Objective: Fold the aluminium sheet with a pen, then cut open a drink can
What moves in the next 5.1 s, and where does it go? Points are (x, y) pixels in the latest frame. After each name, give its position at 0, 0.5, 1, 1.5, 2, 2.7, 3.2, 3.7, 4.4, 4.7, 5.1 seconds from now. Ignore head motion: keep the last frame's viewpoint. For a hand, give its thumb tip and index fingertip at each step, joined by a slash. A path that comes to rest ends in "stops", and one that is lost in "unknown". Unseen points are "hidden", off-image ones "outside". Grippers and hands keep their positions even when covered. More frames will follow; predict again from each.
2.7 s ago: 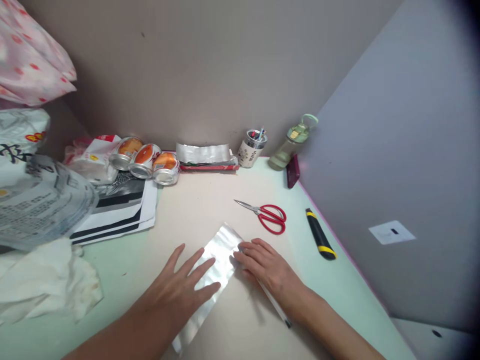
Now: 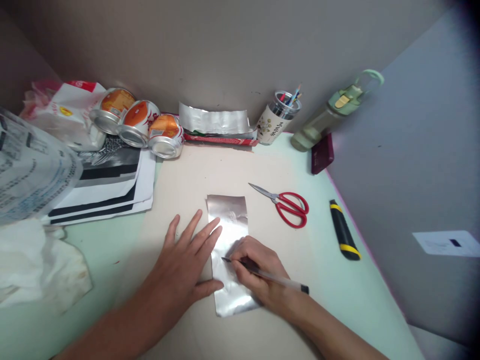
right hand: (233, 263)/(236, 273) (235, 265)/(237, 276) (233, 263)/(236, 273) (234, 259)/(235, 268) (236, 254)/(237, 264) (238, 253)/(238, 263) (234, 259)/(235, 268) (231, 263)/(236, 272) (236, 255)/(235, 264) stops

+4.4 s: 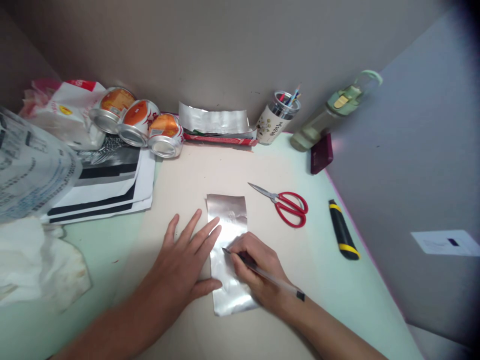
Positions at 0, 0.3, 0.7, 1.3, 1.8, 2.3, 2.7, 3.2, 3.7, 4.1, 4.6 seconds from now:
flat aluminium sheet: (229, 249) (228, 249) (229, 249) (229, 249) (229, 250) (230, 250) (227, 246) (220, 235) (212, 236) stops
clear ballpoint pen with black grip: (263, 274) (263, 276) (265, 276) (265, 271) (266, 271) (293, 261) (258, 297) (266, 258) (270, 247) stops
left hand: (223, 276)/(221, 230) (222, 277)/(221, 230) (225, 278)/(220, 230) (224, 277)/(220, 230) (224, 277)/(220, 230) (216, 273)/(221, 230) (213, 267)/(218, 227) (217, 263)/(202, 248) (199, 275)/(194, 260) (214, 316)/(229, 275) (219, 315)/(243, 275)
right hand: (236, 254)/(234, 263) (236, 254)/(234, 263) (238, 253)/(236, 263) (237, 252)/(236, 262) (235, 261)/(236, 270) (259, 240)/(244, 242) (232, 290)/(232, 256) (248, 253)/(248, 225) (251, 239)/(250, 218) (252, 236)/(250, 214) (253, 237)/(251, 214)

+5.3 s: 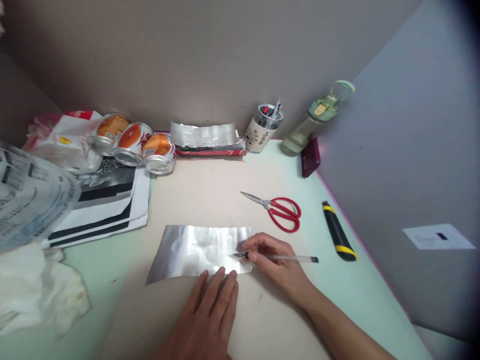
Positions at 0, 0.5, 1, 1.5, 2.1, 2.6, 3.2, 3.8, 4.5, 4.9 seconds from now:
flat aluminium sheet: (203, 251) (205, 250) (205, 251) (226, 259) stops
clear ballpoint pen with black grip: (275, 257) (273, 255) (270, 277) (288, 305) (261, 268) (260, 270) (260, 270) (260, 275) (259, 279) (261, 270)
right hand: (246, 252)/(243, 251) (245, 251)/(245, 253) (246, 258)/(232, 244) (246, 308)/(229, 297) (235, 261)/(231, 267) (234, 261)/(230, 270) (232, 266)/(232, 274) (234, 265)/(231, 270) (232, 270)/(232, 279) (234, 269)/(233, 276)

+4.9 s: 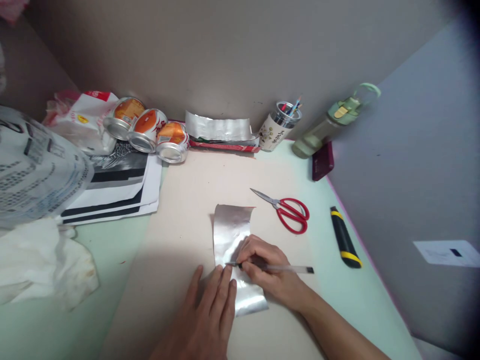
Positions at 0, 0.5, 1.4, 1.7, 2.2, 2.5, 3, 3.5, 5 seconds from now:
flat aluminium sheet: (233, 256) (234, 255) (235, 255) (234, 255) (222, 243) (225, 241) (211, 241) stops
clear ballpoint pen with black grip: (270, 267) (271, 258) (271, 255) (277, 250) (304, 243) (310, 248) (288, 275) (281, 279) (297, 247)
left hand: (236, 331)/(236, 285) (234, 327)/(237, 286) (238, 325)/(237, 287) (237, 326)/(237, 289) (235, 324)/(240, 277) (234, 317)/(230, 283) (236, 327)/(237, 276) stops
right hand: (243, 264)/(241, 270) (244, 259)/(249, 261) (244, 253)/(243, 252) (253, 246)/(254, 251) (284, 229)/(292, 246) (289, 236)/(297, 248) (254, 260)/(256, 264) (251, 257)/(251, 266) (270, 240)/(270, 247)

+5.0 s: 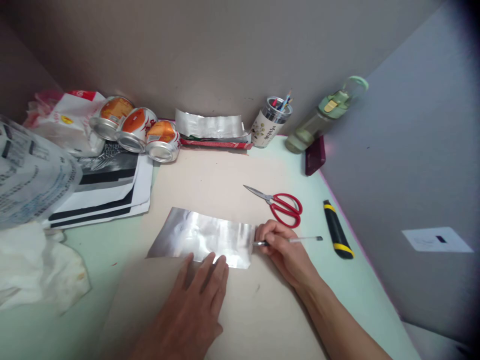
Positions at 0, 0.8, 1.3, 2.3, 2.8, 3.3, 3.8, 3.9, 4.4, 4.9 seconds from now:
clear ballpoint pen with black grip: (287, 241) (282, 262) (271, 265) (269, 266) (274, 267) (270, 267) stops
right hand: (261, 234)/(262, 242) (245, 256)/(238, 260) (240, 250)/(239, 260) (239, 250)/(236, 260) (243, 250)/(242, 260) (240, 250)/(237, 260) (242, 250)/(239, 258) (241, 249)/(238, 258) (242, 251)/(243, 262) (241, 250)/(239, 260)

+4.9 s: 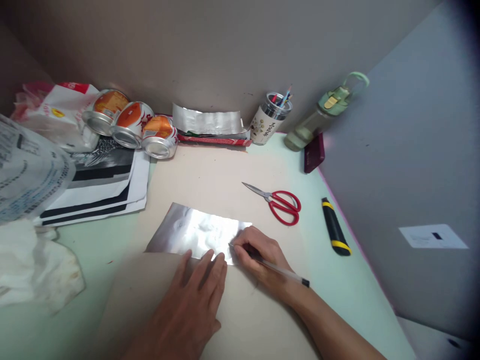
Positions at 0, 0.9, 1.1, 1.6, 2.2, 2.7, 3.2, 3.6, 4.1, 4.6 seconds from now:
clear ballpoint pen with black grip: (269, 265) (305, 242) (275, 263) (258, 263) stops
right hand: (239, 248)/(237, 258) (280, 227)/(279, 240) (236, 249)/(238, 260) (228, 249)/(227, 258) (230, 249)/(231, 260) stops

